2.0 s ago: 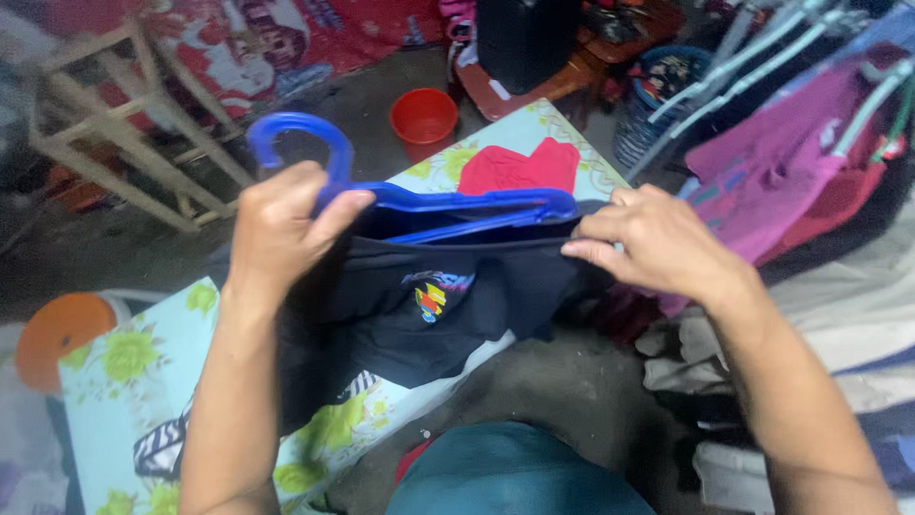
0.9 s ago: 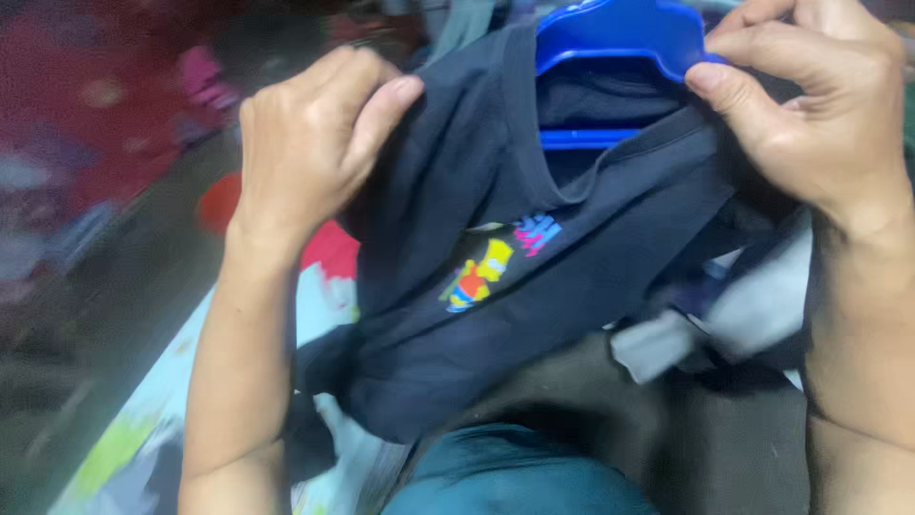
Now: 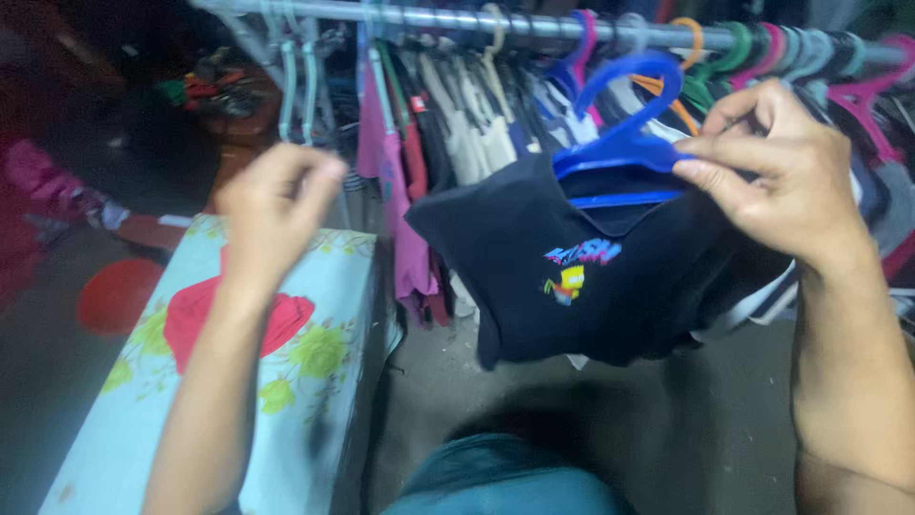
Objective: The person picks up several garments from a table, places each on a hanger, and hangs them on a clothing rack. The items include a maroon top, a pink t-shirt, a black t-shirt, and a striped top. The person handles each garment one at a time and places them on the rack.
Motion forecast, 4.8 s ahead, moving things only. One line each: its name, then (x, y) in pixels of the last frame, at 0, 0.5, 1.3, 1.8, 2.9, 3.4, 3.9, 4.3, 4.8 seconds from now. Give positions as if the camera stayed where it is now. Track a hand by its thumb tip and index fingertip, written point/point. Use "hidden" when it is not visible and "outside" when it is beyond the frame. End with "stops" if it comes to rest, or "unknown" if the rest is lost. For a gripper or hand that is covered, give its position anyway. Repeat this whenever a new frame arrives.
black t-shirt with cartoon print: (586, 272) (523, 289) (453, 361) (425, 364) (463, 318) (470, 282) (467, 247) (437, 244) (379, 245)
dark blue plastic hanger: (618, 154) (569, 170) (428, 289) (401, 286) (357, 296) (397, 221) (457, 180) (378, 188) (341, 176)
left hand: (335, 164)/(333, 171) (332, 215)/(333, 226) (413, 301)/(390, 298) (369, 298)/(349, 302) (334, 313)/(318, 313) (366, 246)/(355, 248) (420, 217)/(401, 217) (353, 216)/(343, 217) (316, 202)/(297, 209)
right hand: (681, 168)/(686, 141) (630, 186)/(629, 165) (535, 303)/(546, 241) (595, 272)/(602, 253) (578, 193)/(582, 190) (551, 225)/(533, 199) (564, 197)/(560, 171) (522, 199)/(515, 184) (465, 147)/(465, 144)

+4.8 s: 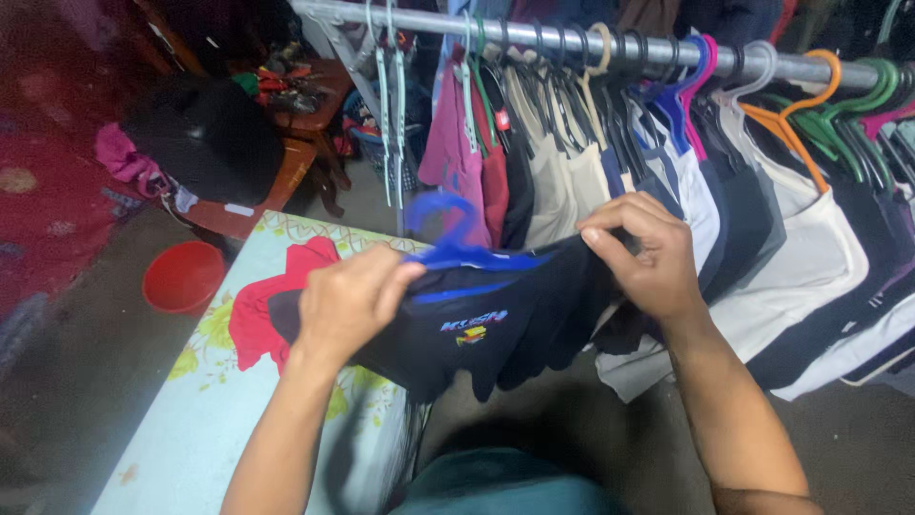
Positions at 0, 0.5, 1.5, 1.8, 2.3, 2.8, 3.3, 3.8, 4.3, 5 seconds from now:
black t-shirt with cartoon print: (479, 326) (476, 326) (567, 371) (550, 369) (519, 285) (467, 179) (479, 210) stops
dark blue plastic hanger: (457, 257) (498, 211) (545, 234) (565, 249) (500, 121) (487, 99) (504, 85) stops
black t-shirt with lettering: outside outside outside outside outside outside outside outside (262, 505) (314, 350)
pink t-shirt: (455, 157) (455, 157) (436, 133) (459, 152) (557, 206) stops
left hand: (413, 265)/(392, 269) (391, 248)/(370, 245) (499, 132)/(451, 95) (556, 158)/(510, 94) (446, 80)/(446, 75) (474, 168)/(476, 163) (429, 237)/(412, 212) (287, 364)/(271, 344) outside (85, 483)/(112, 445)
right hand: (583, 230)/(583, 227) (556, 234)/(561, 219) (589, 303)/(562, 269) (590, 320)/(567, 292) (519, 176)/(505, 153) (483, 147)/(501, 126) (410, 212)/(405, 172) (308, 350)/(294, 336) (219, 476)/(226, 468) (305, 299)/(251, 297)

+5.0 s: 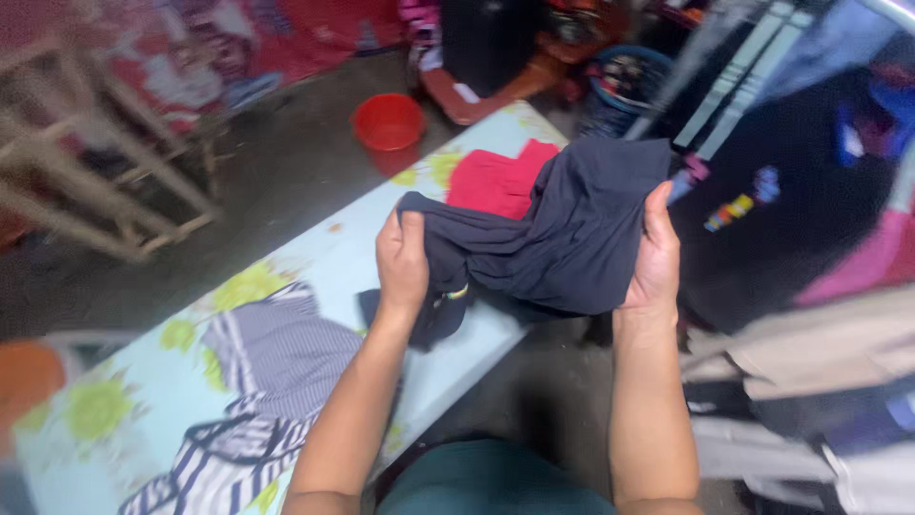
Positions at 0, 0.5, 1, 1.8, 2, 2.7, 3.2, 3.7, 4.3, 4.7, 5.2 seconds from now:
black t-shirt with lettering: (536, 236) outside outside outside hidden outside outside hidden outside outside outside
left hand: (411, 209)/(427, 198) (547, 185)/(555, 208) (648, 277)/(669, 250) (620, 234)/(670, 233) (662, 241)/(706, 244) (607, 270)/(610, 244) (625, 238)/(655, 228) (624, 259)/(649, 199) (603, 180)/(632, 175) (591, 130)/(595, 111) (684, 195)/(676, 124)
right hand: (669, 181)/(612, 153) (824, 235)/(778, 196) (655, 279)/(646, 269) (683, 282)/(695, 279) (698, 280)/(686, 272) outside outside outside/(896, 272) (782, 224)/(772, 193) (791, 184)/(759, 188) (772, 173)/(750, 167)

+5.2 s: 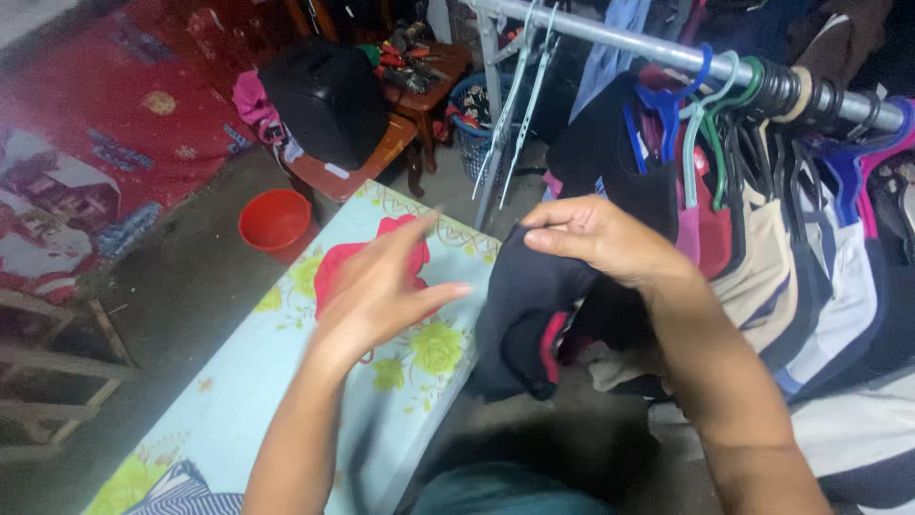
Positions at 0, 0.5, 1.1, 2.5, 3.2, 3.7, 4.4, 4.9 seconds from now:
black t-shirt with lettering: (532, 315) (544, 312) (492, 338) (511, 318) (557, 353) (585, 411) (521, 389) (562, 418)
light blue plastic hanger: (532, 100) (532, 100) (532, 100) (702, 161) (808, 311) (768, 342) (600, 254) (542, 365)
left hand: (461, 299)/(431, 230) (539, 195)/(566, 191) (406, 259)/(438, 254) (483, 229)/(474, 197) (567, 282)/(551, 196) (593, 327)/(601, 302) (474, 310)/(489, 282) (413, 365)/(420, 342)
right hand: (538, 242)/(523, 237) (565, 260)/(570, 196) (602, 284)/(561, 253) (667, 278)/(650, 275) outside (849, 407)/(843, 385) (575, 438)/(586, 407) (758, 463)/(766, 427)

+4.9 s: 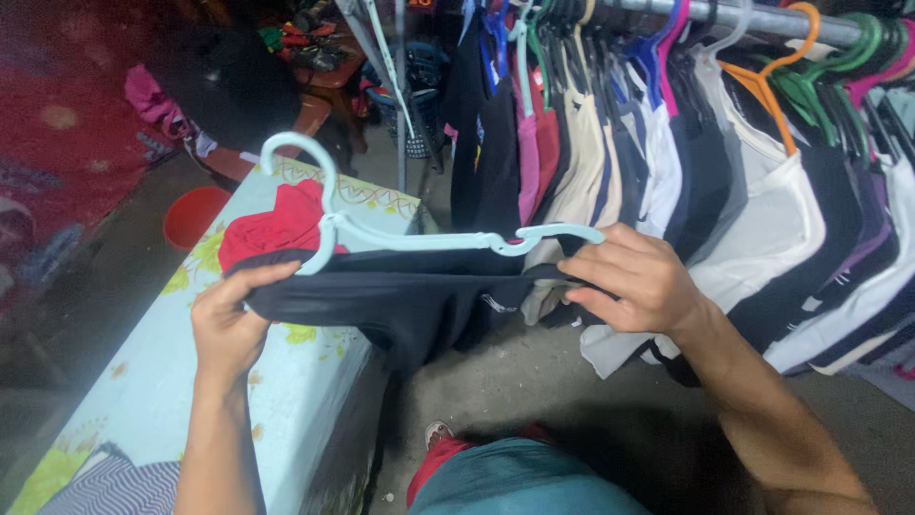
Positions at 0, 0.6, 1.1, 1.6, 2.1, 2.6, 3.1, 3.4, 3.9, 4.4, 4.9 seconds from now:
black t-shirt with lettering: (415, 300) (456, 327) (445, 335) (449, 303) (503, 287) (488, 243) (496, 248) (511, 271) (494, 234) (459, 166) (435, 206)
light blue plastic hanger: (336, 226) (362, 252) (414, 237) (454, 193) (480, 140) (442, 64) (441, 67) (459, 100) (470, 33) (485, 37) (428, 31)
left hand: (287, 288)/(288, 265) (292, 304)/(297, 281) (336, 307)/(346, 283) (331, 293)/(338, 234) (405, 188)/(382, 150) (458, 151)/(450, 130) (456, 138)/(450, 116) (469, 156)/(466, 139) (469, 118)/(464, 102) (461, 166)/(466, 164) (357, 192)/(340, 169)
right hand: (564, 296)/(567, 266) (593, 298)/(632, 287) (501, 312)/(537, 303) (533, 216)/(548, 196) (539, 233)/(516, 201) (482, 134)/(468, 115) (502, 149)/(486, 127) (524, 174)/(503, 154) (500, 103)/(494, 85) (485, 92)/(495, 73) (396, 136)/(401, 103)

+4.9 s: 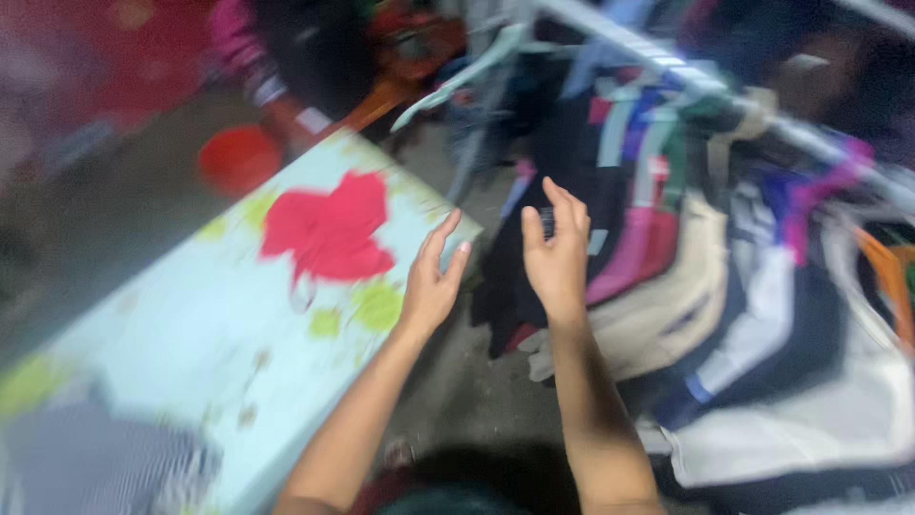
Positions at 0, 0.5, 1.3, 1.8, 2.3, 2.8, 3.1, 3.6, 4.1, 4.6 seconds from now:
navy and white striped top: (100, 461) (100, 461) outside outside (164, 458) (200, 447) (171, 470) (192, 482) (375, 406) (388, 426)
left hand: (464, 249)/(456, 216) (265, 382)/(240, 353) (139, 509)/(83, 496) (194, 421)/(159, 399) (264, 413)/(235, 391) (297, 441)/(279, 423) (269, 444)/(227, 431) (251, 363)/(272, 371) (387, 330)/(391, 307) (421, 326)/(429, 277)
right hand: (529, 213)/(549, 183) (334, 320)/(331, 299) (153, 407)/(151, 417) (231, 375)/(218, 374) (329, 298)/(320, 296) (284, 376)/(266, 356) (240, 350)/(245, 346) (339, 206)/(339, 214) (479, 242)/(489, 237) (452, 333)/(452, 310)

